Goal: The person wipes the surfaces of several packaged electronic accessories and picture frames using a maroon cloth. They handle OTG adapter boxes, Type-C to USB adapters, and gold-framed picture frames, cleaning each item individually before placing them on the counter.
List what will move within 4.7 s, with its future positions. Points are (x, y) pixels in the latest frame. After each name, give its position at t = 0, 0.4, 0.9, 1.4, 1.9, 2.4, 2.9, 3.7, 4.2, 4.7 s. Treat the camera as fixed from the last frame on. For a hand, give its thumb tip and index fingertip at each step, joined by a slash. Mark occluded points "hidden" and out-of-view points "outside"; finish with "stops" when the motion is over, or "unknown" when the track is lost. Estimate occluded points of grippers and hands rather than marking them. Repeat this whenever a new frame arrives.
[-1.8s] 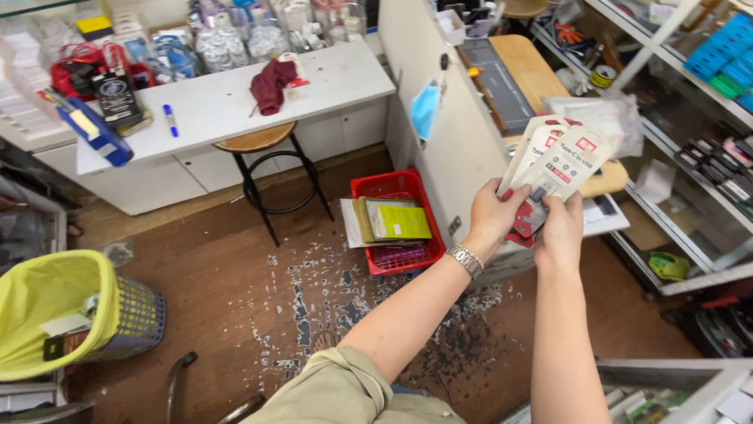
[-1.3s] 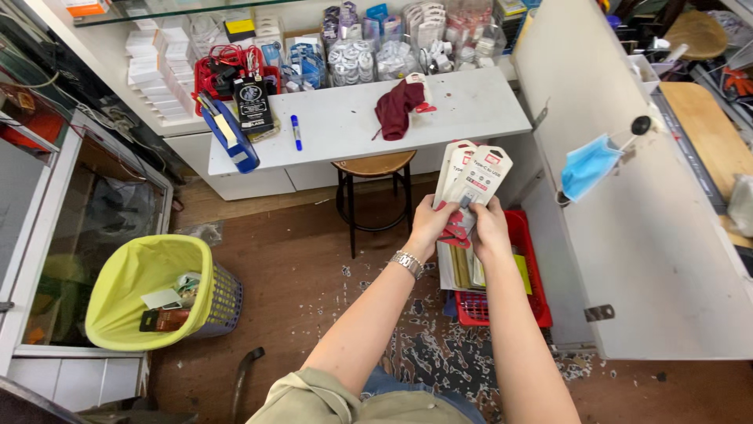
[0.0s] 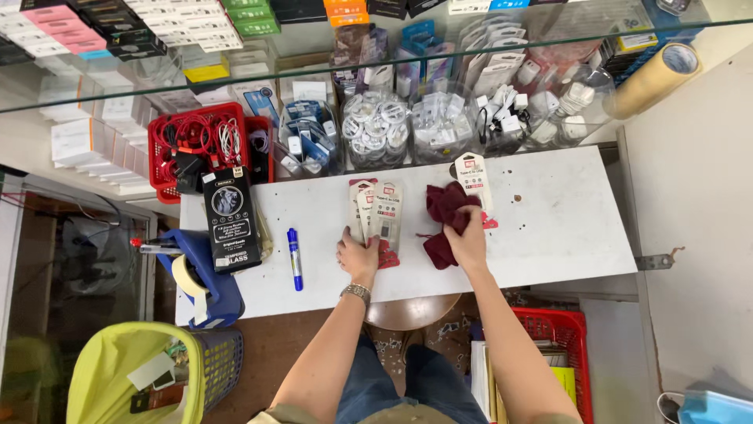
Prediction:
maroon cloth: (448, 221) (425, 204) (471, 226) (453, 235) (488, 213) (575, 233) (574, 246) (547, 225) (545, 252) (540, 257)
white and red Type-C adapter package: (387, 221) (398, 213) (410, 206) (412, 213) (493, 170) (541, 187) (527, 186) (508, 173) (526, 198) (490, 170)
white and red Type-C adapter package: (374, 218) hidden hidden hidden (404, 224) stops
white and red Type-C adapter package: (365, 210) (395, 187) stops
left hand: (377, 237)/(350, 225) (411, 208)/(427, 205) (396, 224)/(378, 203) (409, 236)/(388, 212) (464, 230)/(478, 219) (523, 220)/(526, 202) (511, 187)/(521, 194) (497, 186)/(505, 196) (505, 201)/(513, 211) (472, 173)/(484, 182)
right hand: (444, 228)/(458, 210) (421, 201)/(434, 186) (482, 217)/(489, 209) (465, 221)/(472, 210) (481, 205)/(510, 190) (578, 227)/(604, 214) (576, 244)/(614, 222) (530, 232)/(566, 202) (551, 238)/(574, 222) (553, 240)/(567, 229)

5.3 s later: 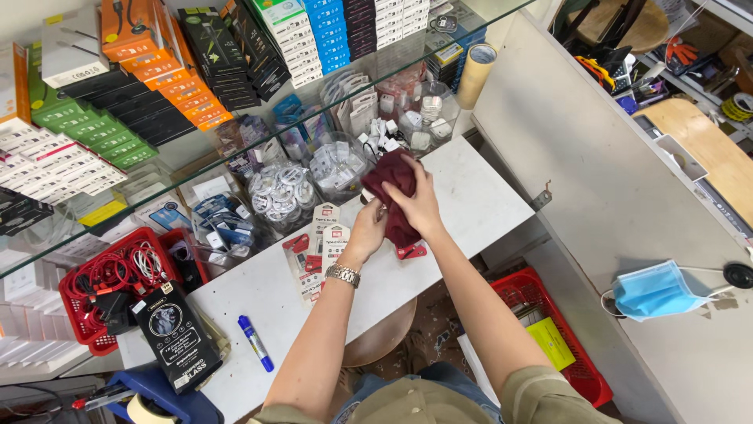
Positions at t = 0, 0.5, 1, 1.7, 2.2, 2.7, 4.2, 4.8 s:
maroon cloth: (394, 191) (386, 187) (408, 193) (365, 233) (373, 228) (353, 218) (363, 264) (339, 256)
white and red Type-C adapter package: (388, 218) (377, 214) (374, 211) (317, 197) (312, 199) (320, 201) (331, 215) (398, 204)
white and red Type-C adapter package: (408, 245) (408, 245) (408, 245) (408, 245) (408, 245) (408, 245) (408, 245) (402, 135)
left hand: (388, 215)/(390, 204) (382, 224)/(383, 206) (362, 219)/(359, 200) (294, 199)/(323, 183) (283, 194)/(312, 178) (324, 194)/(316, 194) (330, 216)/(318, 210) (384, 216)/(374, 217)
right hand: (387, 189)/(405, 160) (376, 187)/(397, 156) (407, 179)/(410, 169) (376, 254)/(372, 236) (377, 233)/(377, 218) (361, 244)/(354, 209) (369, 221)/(365, 220) (419, 211)/(414, 201)

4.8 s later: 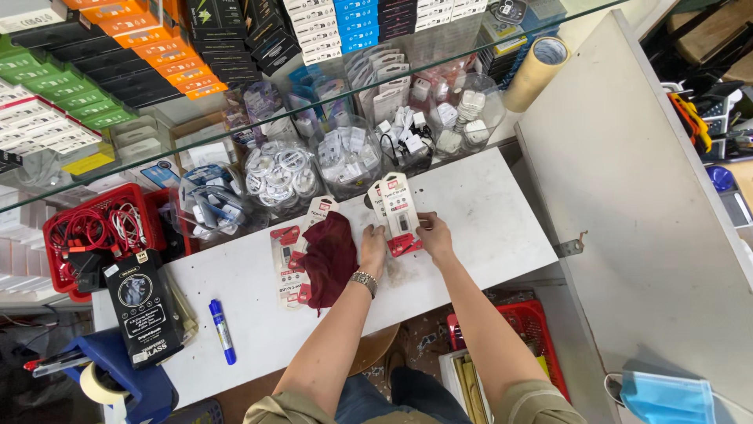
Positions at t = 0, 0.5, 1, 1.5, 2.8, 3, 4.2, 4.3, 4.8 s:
maroon cloth: (328, 258) (328, 258) (332, 259) (380, 266) (384, 247) (350, 245) (317, 198) (342, 191) (371, 199)
white and red Type-C adapter package: (400, 213) (413, 217) (423, 227) stops
white and red Type-C adapter package: (312, 288) (312, 288) (312, 288) (307, 268) (308, 247) (304, 246) (290, 288) (295, 276) (287, 271)
white and red Type-C adapter package: (384, 208) (402, 220) hidden hidden hidden hidden hidden hidden hidden
left hand: (381, 226)/(371, 222) (395, 229)/(387, 216) (268, 252)/(266, 245) (315, 266)/(295, 257) (311, 255)/(318, 241) (313, 263)/(324, 241) (298, 259)/(305, 232) (306, 270)/(309, 239) (291, 268)/(296, 237)
right hand: (420, 229)/(418, 216) (438, 231)/(444, 212) (323, 282)/(321, 252) (370, 273)/(381, 255) (367, 254)/(382, 232) (335, 241)/(348, 220) (291, 204)/(315, 182) (319, 185)/(341, 171) (347, 191)/(366, 179)

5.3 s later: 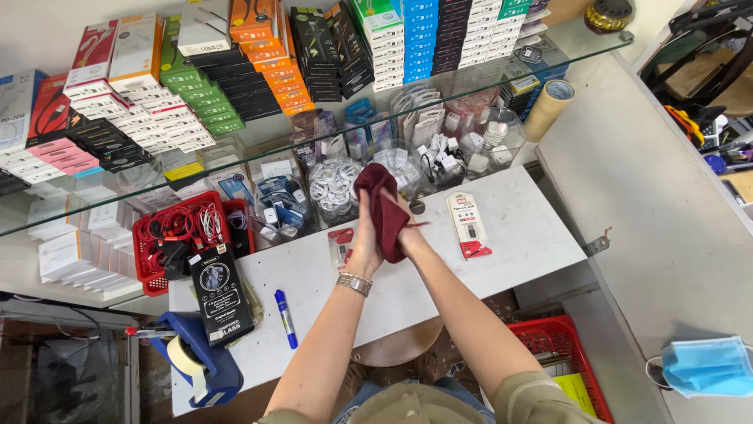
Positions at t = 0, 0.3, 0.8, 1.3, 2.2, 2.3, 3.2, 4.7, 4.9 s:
maroon cloth: (382, 207) (377, 220) (417, 222) (404, 254) (428, 212) (435, 206) (427, 203) (403, 265) (403, 265)
white and red Type-C adapter package: (369, 212) (362, 222) (372, 221) (346, 209) (388, 206) (389, 204) (386, 207) (477, 218) (479, 220)
left hand: (358, 199)/(384, 196) (348, 201)/(373, 194) (348, 201)/(376, 196) (325, 191)/(339, 188) (369, 203)/(379, 195) (376, 202)/(385, 194) (382, 207)/(393, 197) (457, 215)/(452, 221) (463, 216)/(467, 223)
right hand: (384, 195)/(374, 194) (372, 208)/(375, 190) (398, 216)/(421, 192) (415, 229)/(406, 230) (420, 210)/(438, 192) (421, 205)/(434, 191) (411, 201)/(425, 179) (493, 233)/(494, 226) (491, 238)/(496, 225)

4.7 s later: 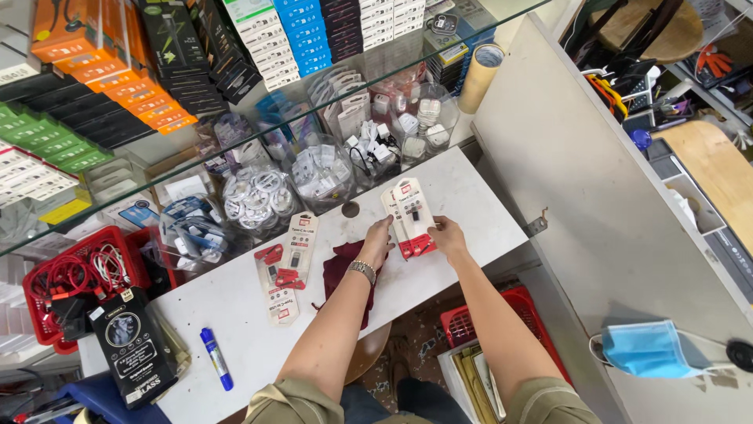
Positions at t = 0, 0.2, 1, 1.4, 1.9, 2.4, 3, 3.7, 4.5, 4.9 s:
maroon cloth: (344, 278) (344, 278) (357, 291) (359, 273) (358, 281) (365, 230) (420, 221) (370, 230) (369, 231) (380, 218)
white and red Type-C adapter package: (413, 217) (416, 217) (438, 218) stops
white and red Type-C adapter package: (296, 250) (296, 250) (303, 246) (307, 255) (315, 253) (355, 205) (358, 215) (331, 226) (318, 214) (378, 189)
left hand: (391, 216)/(389, 221) (399, 216)/(406, 220) (301, 247)/(281, 244) (307, 272)/(280, 260) (320, 270)/(288, 259) (343, 219)/(356, 217) (339, 214)/(358, 204) (312, 228)/(332, 217) (292, 214)/(309, 203) (329, 243)/(346, 226)
right hand: (431, 231)/(432, 222) (431, 234)/(435, 219) (325, 297)/(335, 251) (344, 273)/(354, 250) (350, 277)/(363, 263) (343, 257)/(375, 219) (394, 239)/(419, 217) (350, 240)/(361, 223) (344, 253)/(344, 241) (362, 223)/(379, 211)

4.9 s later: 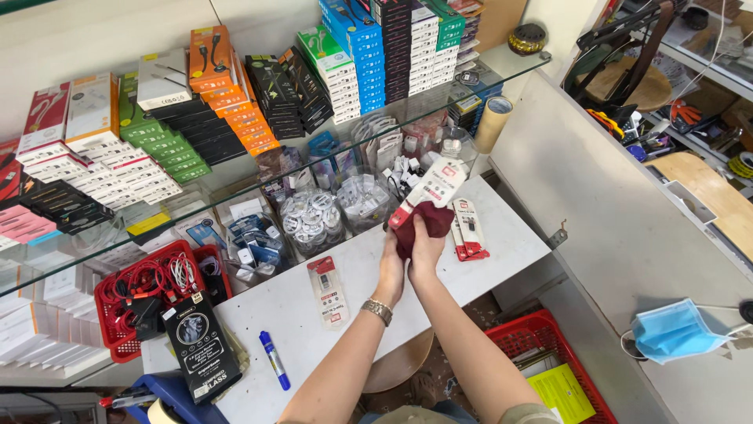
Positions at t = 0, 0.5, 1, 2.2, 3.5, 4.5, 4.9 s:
maroon cloth: (421, 226) (392, 247) (389, 256) (411, 192) (395, 199) (398, 190) (349, 212)
white and red Type-C adapter package: (428, 192) (373, 216) (341, 214) (366, 241) (355, 240) (352, 234) (345, 236)
left hand: (391, 233)/(401, 223) (377, 233)/(378, 232) (341, 222)/(340, 218) (364, 259)/(364, 240) (349, 248)/(349, 242) (336, 242)/(340, 240) (326, 235)/(343, 222)
right hand: (419, 215)/(430, 209) (387, 237)/(385, 233) (392, 245)/(389, 239) (418, 182)/(419, 174) (387, 198)/(399, 174) (391, 199)/(401, 171) (343, 233)/(347, 204)

